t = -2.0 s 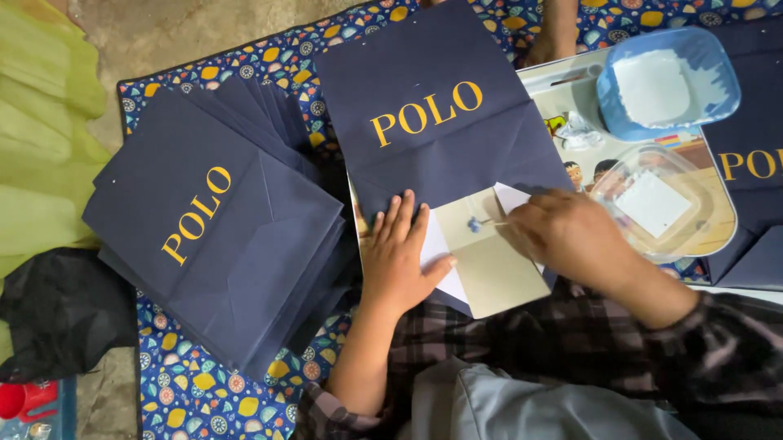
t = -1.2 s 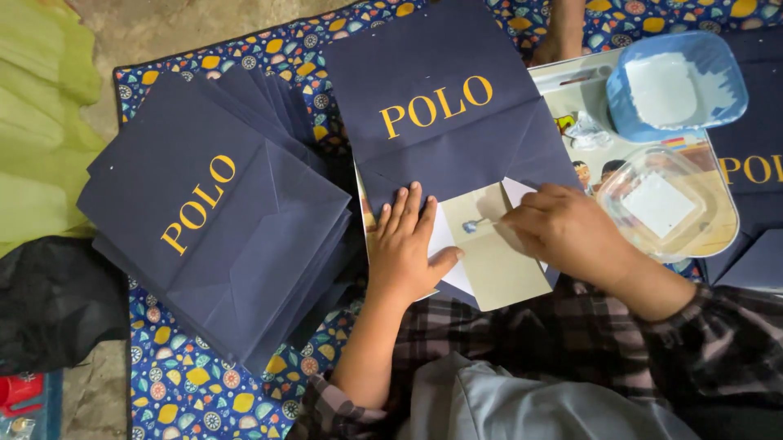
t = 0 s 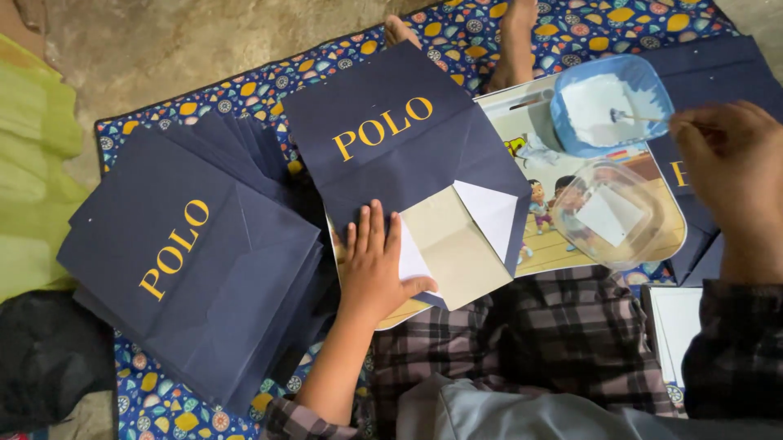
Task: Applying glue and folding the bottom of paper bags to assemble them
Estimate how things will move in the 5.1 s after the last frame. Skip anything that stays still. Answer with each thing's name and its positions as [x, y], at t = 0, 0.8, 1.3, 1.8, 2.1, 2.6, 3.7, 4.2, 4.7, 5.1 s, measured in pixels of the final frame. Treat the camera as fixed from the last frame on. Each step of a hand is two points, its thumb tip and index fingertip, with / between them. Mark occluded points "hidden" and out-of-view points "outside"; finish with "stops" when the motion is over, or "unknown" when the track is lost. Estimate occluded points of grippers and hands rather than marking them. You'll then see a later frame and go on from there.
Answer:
small glue brush: [644, 119] [627, 114] [632, 129] [595, 154] [549, 210] [547, 200] [552, 198] [549, 200] [538, 206] [538, 220]
left hand: [439, 288]/[393, 214] [444, 313]/[399, 219] [452, 303]/[398, 216] [450, 301]/[397, 215] stops
right hand: [686, 126]/[674, 120] [655, 107]/[639, 108] [675, 130]/[668, 123] [624, 144]/[623, 145] [578, 205]/[573, 206] [568, 194]/[567, 192] [577, 195]/[570, 197] [576, 195]/[563, 198] [563, 208]/[558, 206] [557, 229]/[553, 230]

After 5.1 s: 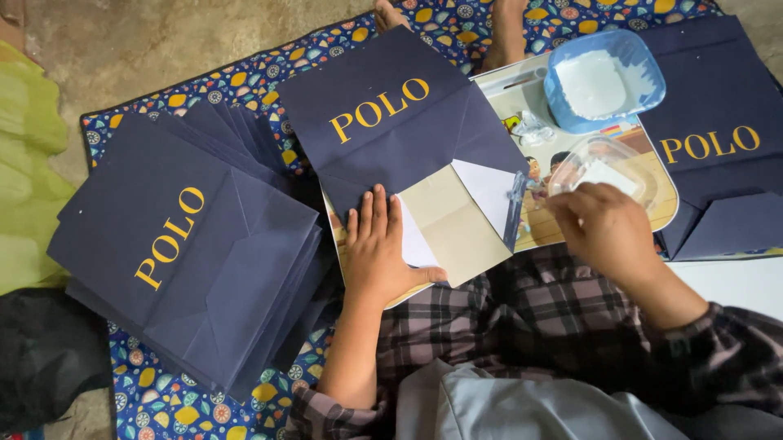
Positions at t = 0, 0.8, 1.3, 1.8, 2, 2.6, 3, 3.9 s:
small glue brush: [536, 198] [550, 176] [543, 210] [544, 176] [535, 197] [534, 229] [538, 241] [617, 89]
left hand: [448, 277]/[392, 196] [449, 276]/[393, 196] [448, 277]/[392, 196] [449, 277]/[392, 196] [449, 278]/[393, 196] [450, 276]/[393, 194] [450, 277]/[393, 192] [446, 248]/[391, 183]
right hand: [555, 206]/[551, 206] [574, 177]/[570, 180] [565, 215]/[558, 214] [566, 178]/[555, 177] [560, 208]/[553, 204] [554, 241]/[553, 237] [561, 247]/[559, 244] [652, 93]/[642, 87]

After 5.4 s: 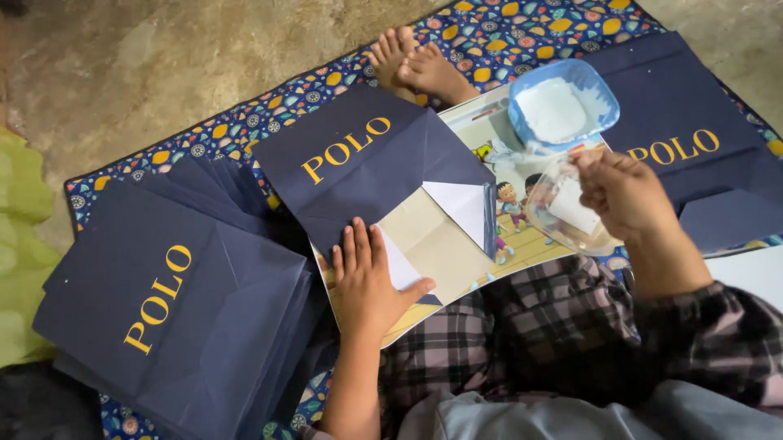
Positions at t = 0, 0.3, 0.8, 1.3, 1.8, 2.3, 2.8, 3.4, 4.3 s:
small glue brush: [560, 159] [504, 248] [469, 282] [500, 259] [456, 292] [478, 268] [412, 286] [366, 288] [439, 295]
left hand: [434, 284]/[372, 227] [430, 278]/[368, 224] [430, 277]/[372, 223] [429, 280]/[370, 225] [429, 280]/[370, 225] [409, 269]/[364, 221] [375, 251]/[364, 208] [370, 263]/[368, 212] [366, 267]/[367, 213]
right hand: [584, 160]/[577, 164] [528, 242]/[522, 248] [490, 286]/[487, 278] [525, 261]/[527, 256] [477, 300]/[477, 292] [507, 261]/[506, 258] [432, 274]/[432, 268] [382, 273]/[385, 277] [467, 281]/[464, 284]

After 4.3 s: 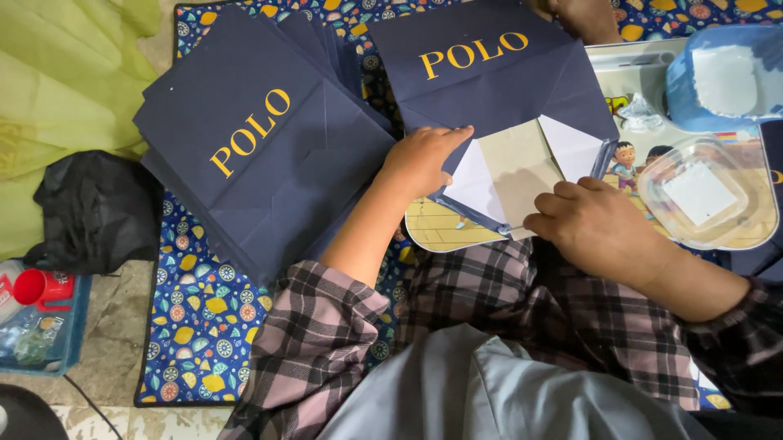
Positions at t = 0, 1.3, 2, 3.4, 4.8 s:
small glue brush: [520, 227] [484, 208] [554, 232] [720, 186] [720, 186]
crumpled white wiping cloth: [640, 114] [640, 114] [640, 114] [640, 114] [614, 122]
left hand: [446, 181]/[470, 127] [447, 183]/[470, 134] [442, 181]/[469, 135] [454, 205]/[462, 161] [469, 189]/[463, 180]
right hand: [549, 227]/[545, 229] [491, 196]/[505, 206] [586, 223]/[571, 218] [526, 289]/[527, 240] [604, 135]/[605, 122]

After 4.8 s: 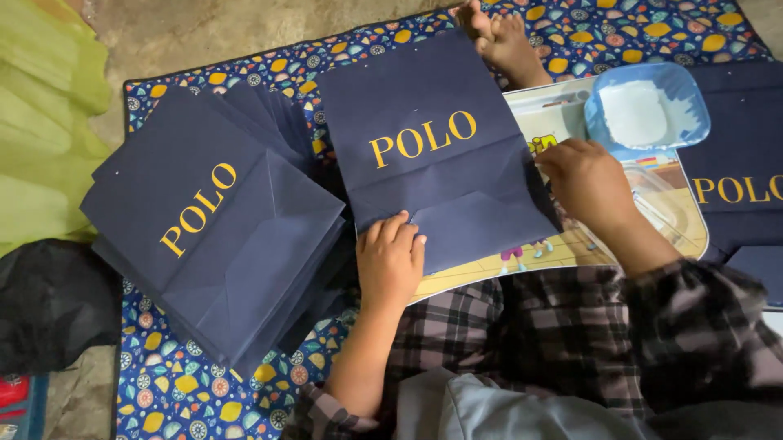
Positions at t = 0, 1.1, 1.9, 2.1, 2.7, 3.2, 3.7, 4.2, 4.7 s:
crumpled white wiping cloth: [547, 159] [539, 216] [408, 223] [407, 213] [380, 277] [393, 225] [423, 193] [416, 191] [410, 194]
left hand: [423, 237]/[416, 228] [423, 238]/[414, 229] [389, 232]/[392, 187] [386, 228]/[384, 179] [375, 213]/[379, 181] [377, 212]/[381, 181] stops
right hand: [542, 168]/[542, 157] [524, 268]/[530, 232] [426, 233]/[416, 229] [424, 222]/[415, 218] [395, 290]/[386, 283] [405, 234]/[399, 229] [436, 191]/[432, 177] [431, 191]/[425, 182] [424, 196]/[418, 185]

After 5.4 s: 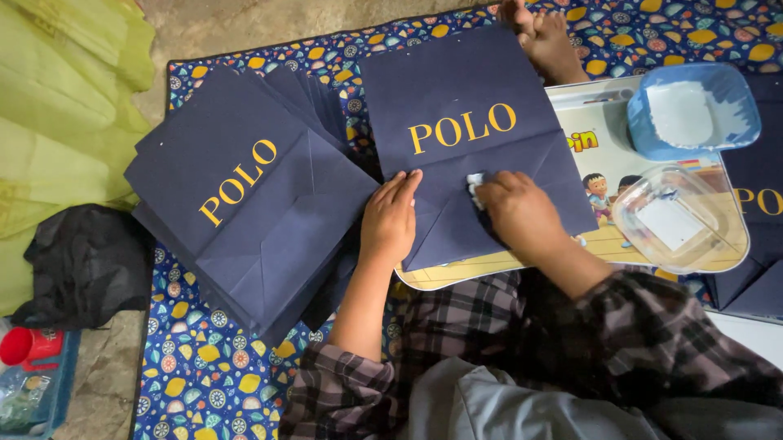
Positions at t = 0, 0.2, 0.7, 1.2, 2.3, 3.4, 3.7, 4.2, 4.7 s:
crumpled white wiping cloth: [476, 188] [509, 185] [439, 197] [445, 203] [539, 211] [572, 220] [530, 221] [425, 252] [426, 245]
left hand: [410, 197]/[420, 171] [410, 198]/[421, 172] [410, 201]/[421, 173] [411, 200]/[421, 172] [442, 222]/[419, 171] [441, 217]/[421, 172] [441, 214]/[423, 172] [411, 200]/[422, 170] [409, 202]/[423, 173]
right hand: [488, 197]/[481, 198] [522, 194]/[515, 191] [446, 203]/[443, 200] [449, 212]/[447, 207] [551, 235]/[546, 207] [599, 234]/[576, 223] [550, 226]/[534, 217] [426, 258]/[424, 253] [429, 245]/[429, 244]

